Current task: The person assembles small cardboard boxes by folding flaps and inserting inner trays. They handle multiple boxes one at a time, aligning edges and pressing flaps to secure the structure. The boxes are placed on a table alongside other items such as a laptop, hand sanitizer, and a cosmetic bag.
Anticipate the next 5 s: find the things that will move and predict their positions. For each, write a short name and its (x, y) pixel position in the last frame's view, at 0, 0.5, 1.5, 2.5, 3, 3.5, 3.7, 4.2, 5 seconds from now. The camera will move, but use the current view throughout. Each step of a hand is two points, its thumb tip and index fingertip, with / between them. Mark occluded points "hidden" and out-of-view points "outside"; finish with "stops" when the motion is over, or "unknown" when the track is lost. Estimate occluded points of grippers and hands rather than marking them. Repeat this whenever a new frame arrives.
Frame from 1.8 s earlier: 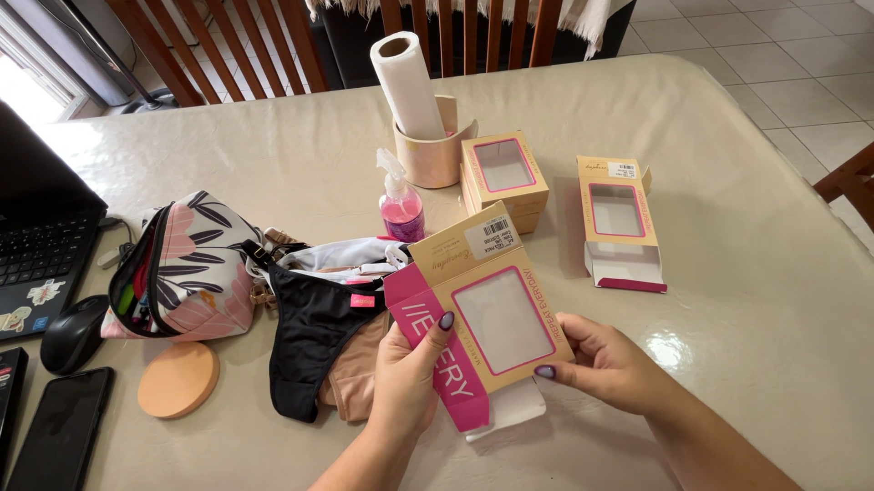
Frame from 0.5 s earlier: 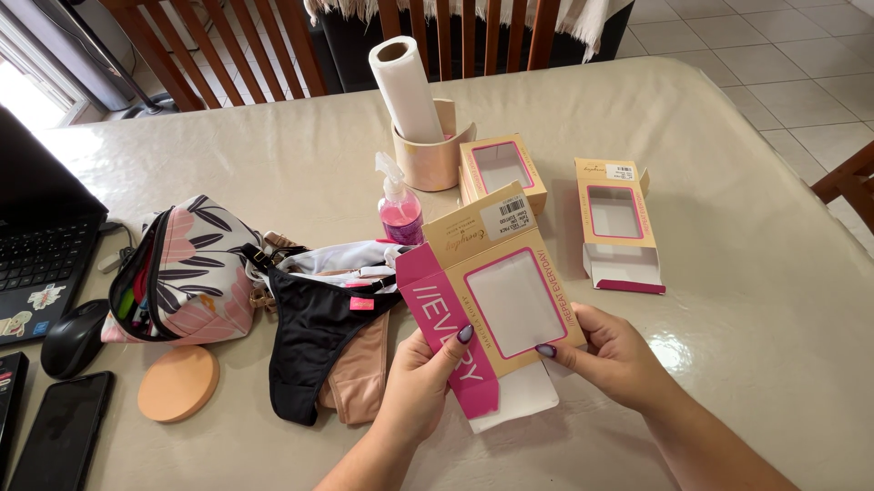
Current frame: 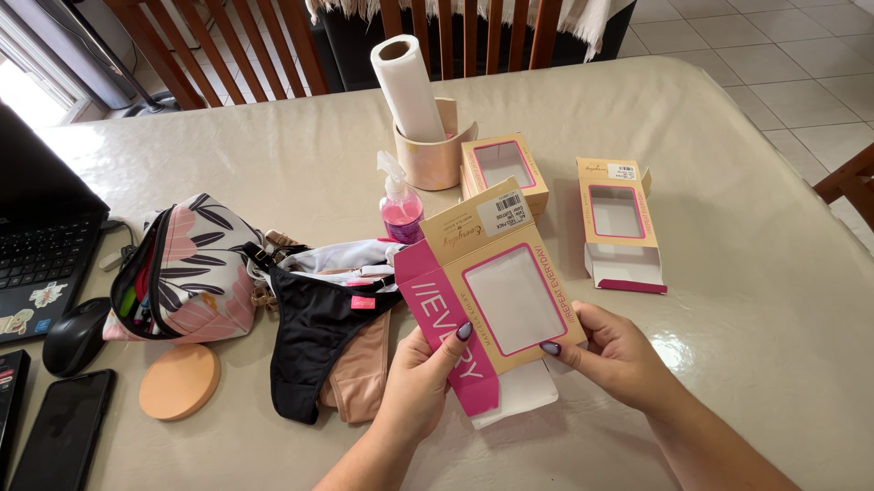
pink and tan window box: (488, 303) (486, 303) (502, 285) (738, 226) stops
pink and tan window box: (617, 222) (617, 222) (617, 222) (617, 222) (614, 216) (592, 222) (538, 280) (459, 319) (515, 329)
left hand: (463, 330)/(473, 310) (465, 331)/(475, 312) (473, 334)/(488, 320) (476, 337)/(490, 343) (480, 336)/(494, 343) (487, 348)/(501, 333) (494, 364)/(486, 304) (472, 336)/(468, 303) (486, 354)/(475, 309)
right hand: (551, 348)/(534, 320) (551, 348)/(536, 321) (561, 336)/(549, 300) (775, 245)/(803, 242) (635, 259)/(655, 221) (639, 249)/(635, 230) (584, 308)/(587, 263) (523, 361)/(501, 325) (558, 347)/(535, 318)

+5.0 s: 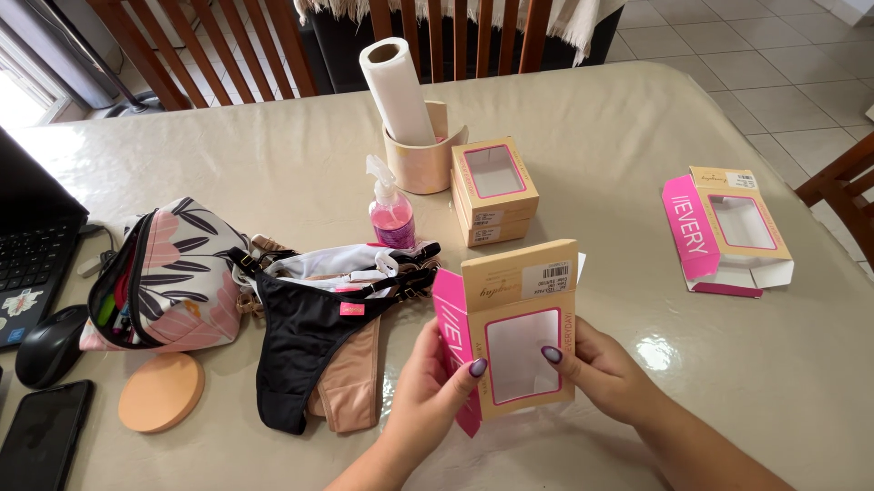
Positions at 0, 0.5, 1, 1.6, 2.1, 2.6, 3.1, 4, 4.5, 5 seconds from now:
pink and tan window box: (728, 229) (728, 229) (728, 229) (728, 229) (728, 229) (728, 229) (728, 229) (728, 229) (696, 222) (612, 225)
pink and tan window box: (509, 338) (500, 345) (512, 302) (506, 286) (477, 343) (511, 364) (496, 329) (759, 217) (735, 213) (656, 213)
left hand: (479, 362)/(468, 315) (470, 355)/(459, 325) (479, 355)/(483, 339) (471, 348)/(484, 340) (449, 335)/(462, 326) (484, 365)/(486, 369) (465, 348)/(474, 341) (470, 354)/(487, 352) (479, 360)/(492, 362) (486, 362)/(501, 365)
right hand: (551, 353)/(528, 323) (551, 359)/(524, 336) (552, 342)/(543, 312) (547, 339)/(539, 308) (536, 378)/(515, 355) (560, 337)/(543, 330) (545, 366)/(525, 346) (812, 237)/(824, 236) (761, 238)/(780, 219) (702, 225)/(728, 208)

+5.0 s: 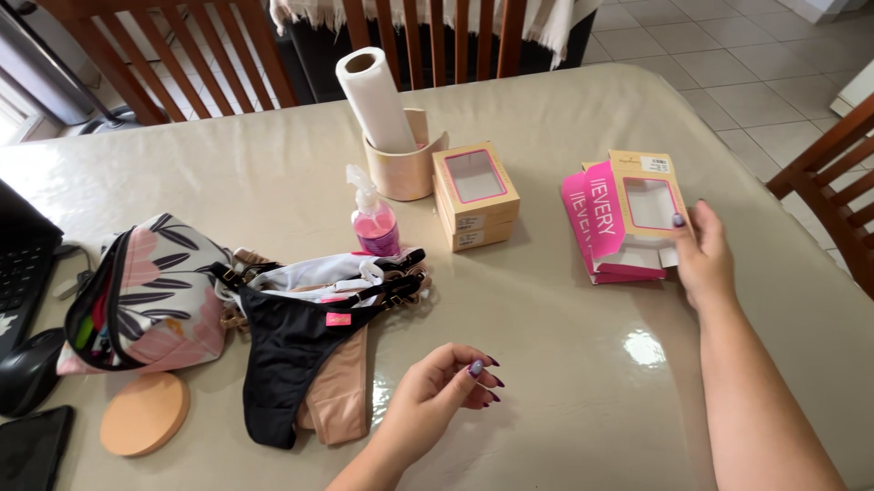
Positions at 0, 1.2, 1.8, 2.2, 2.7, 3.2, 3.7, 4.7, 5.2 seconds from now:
pink and tan window box: (593, 226) (565, 224) stops
pink and tan window box: (475, 181) (456, 225) (478, 333) (519, 323) (525, 324) (519, 315) (516, 314) (501, 357) (520, 364)
left hand: (475, 367)/(490, 369) (419, 336)/(400, 300) (417, 342)/(398, 294) (464, 367)/(445, 314) (470, 371)/(453, 320) (462, 358)/(455, 310) (458, 352)/(464, 313) (395, 333)/(398, 371) (404, 355)/(401, 359)
right hand: (680, 222)/(703, 204) (472, 280)/(482, 223) (542, 416)/(527, 301) (591, 316)/(580, 252) (603, 299)/(589, 251) (588, 287)/(572, 243) (583, 281)/(567, 241) (577, 312)/(555, 272) (589, 306)/(560, 275)

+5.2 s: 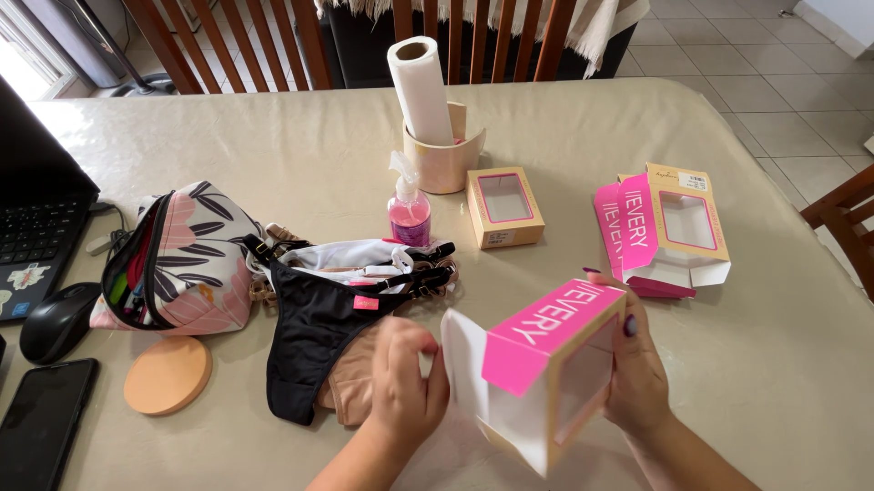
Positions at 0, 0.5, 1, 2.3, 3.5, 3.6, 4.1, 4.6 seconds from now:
pink and tan window box: (549, 368) (550, 350) (545, 383) (540, 364) (562, 324) (571, 319) (581, 310) (546, 325)
left hand: (431, 347)/(428, 350) (440, 370)/(436, 379) (490, 400)/(502, 378) (458, 352)/(480, 344) (501, 372)/(506, 367) (507, 377)/(508, 362) (504, 382)/(495, 356) (524, 386)/(482, 311)
right hand: (624, 317)/(594, 283) (634, 326)/(619, 278) (623, 338)/(596, 293) (594, 321)/(572, 281) (627, 292)/(614, 255) (633, 288)/(621, 254) (653, 291)/(644, 249) (606, 347)/(619, 295)

